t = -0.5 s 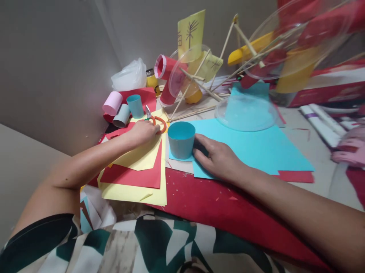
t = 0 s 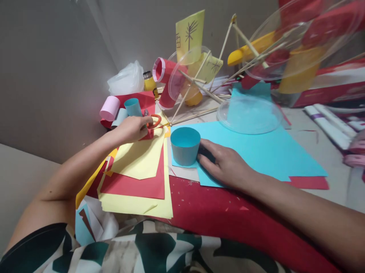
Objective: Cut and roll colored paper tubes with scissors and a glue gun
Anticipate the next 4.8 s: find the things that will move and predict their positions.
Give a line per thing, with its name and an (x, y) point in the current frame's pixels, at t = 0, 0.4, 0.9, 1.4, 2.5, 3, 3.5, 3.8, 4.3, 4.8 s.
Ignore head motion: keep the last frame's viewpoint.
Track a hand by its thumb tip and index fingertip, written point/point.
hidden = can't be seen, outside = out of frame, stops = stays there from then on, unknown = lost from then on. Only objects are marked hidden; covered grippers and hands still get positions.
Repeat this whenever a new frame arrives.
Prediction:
scissors with red and green handles: (149, 119) (140, 104) (133, 97) (110, 82) outside hidden hidden hidden hidden hidden
left hand: (143, 130)/(150, 127) (143, 107)/(139, 105) (113, 82)/(107, 83) (57, 53)/(51, 68) (248, 157)/(234, 131) (256, 151)/(243, 141) (249, 146)/(230, 155) (216, 151)/(206, 166) (207, 150)/(215, 146) (236, 165)/(217, 152)
right hand: (198, 154)/(187, 141) (197, 154)/(186, 140) (197, 153)/(185, 140) (204, 140)/(195, 133) (317, 132)/(250, 113) (363, 157)/(262, 130) (346, 183)/(245, 161) unknown

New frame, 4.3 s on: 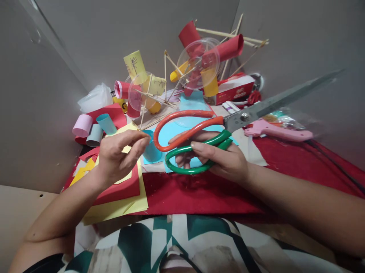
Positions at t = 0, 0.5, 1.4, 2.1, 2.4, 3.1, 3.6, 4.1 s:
scissors with red and green handles: (219, 128) (213, 130) (230, 124) (201, 145) (198, 144) (182, 160) (178, 159) (178, 156)
left hand: (147, 142)/(152, 138) (161, 147)/(153, 142) (156, 148)/(158, 157) (185, 136)/(185, 136) (176, 134)/(184, 133) (208, 160)/(185, 157) (197, 150)/(178, 157) (178, 146)/(175, 151)
right hand: (189, 143)/(177, 153) (186, 146)/(176, 156) (194, 135)/(176, 143) (173, 161)/(168, 166) (174, 161)/(166, 164) (169, 195)/(175, 198) (169, 190)/(173, 193) (175, 174)/(168, 182)

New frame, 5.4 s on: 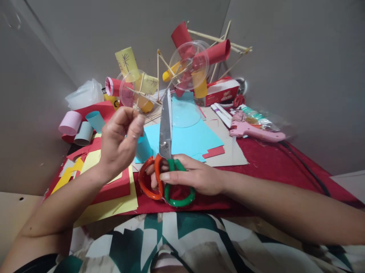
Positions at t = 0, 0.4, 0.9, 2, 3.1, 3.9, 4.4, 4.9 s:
scissors with red and green handles: (165, 159) (162, 159) (162, 158) (166, 153) (162, 163) (157, 170) (150, 153) (154, 152)
left hand: (150, 116)/(144, 133) (169, 135)/(163, 145) (159, 137)/(160, 144) (162, 131)/(162, 134) (161, 129)/(154, 135) (156, 122)/(142, 127) (115, 98)/(108, 116) (95, 83)/(100, 109)
right hand: (156, 180)/(158, 188) (155, 182)/(157, 188) (152, 176)/(157, 186) (155, 171)/(159, 180) (152, 181)/(158, 188) (153, 180)/(160, 193) (171, 163)/(151, 171) (185, 159)/(156, 176)

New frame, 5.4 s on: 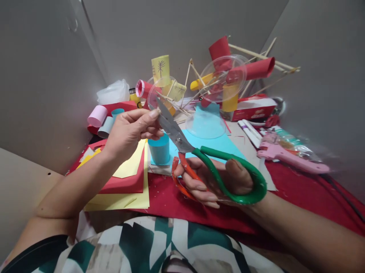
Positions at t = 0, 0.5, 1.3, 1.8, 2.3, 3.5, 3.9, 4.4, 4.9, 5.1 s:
scissors with red and green handles: (188, 152) (186, 154) (185, 153) (199, 146) (196, 149) (206, 144) (204, 149) (207, 149) (194, 158) (188, 162)
left hand: (166, 109)/(158, 123) (163, 118)/(164, 124) (168, 123)/(170, 128) (168, 108)/(170, 119) (192, 130)/(183, 136) (211, 144)/(195, 137) (203, 139)/(196, 143) (187, 146)/(181, 155) (187, 142)/(182, 152) (181, 141)/(177, 154)
right hand: (229, 158)/(182, 175) (194, 161)/(180, 175) (188, 161)/(177, 170) (217, 154)/(189, 171) (214, 157)/(187, 175) (227, 153)/(194, 167) (223, 158)/(196, 176) (231, 156)/(192, 172) (208, 168)/(176, 179) (203, 174)/(176, 186)

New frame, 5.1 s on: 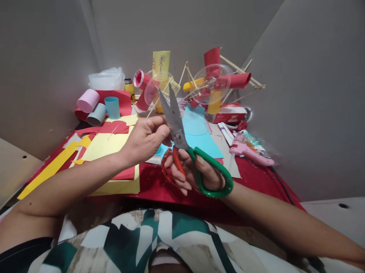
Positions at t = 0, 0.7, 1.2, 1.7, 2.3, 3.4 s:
scissors with red and green handles: (182, 148) (218, 144) (215, 146) (207, 147) (210, 146) (210, 146)
left hand: (182, 125)/(176, 137) (167, 179)/(157, 187) (161, 192)/(144, 193) (124, 163)/(117, 171) (71, 133)/(73, 129) (90, 144)/(87, 143)
right hand: (200, 153)/(172, 168) (215, 151)/(221, 152) (210, 153)/(223, 156) (199, 155)/(205, 159) (139, 190)/(151, 194) (140, 190)/(150, 196)

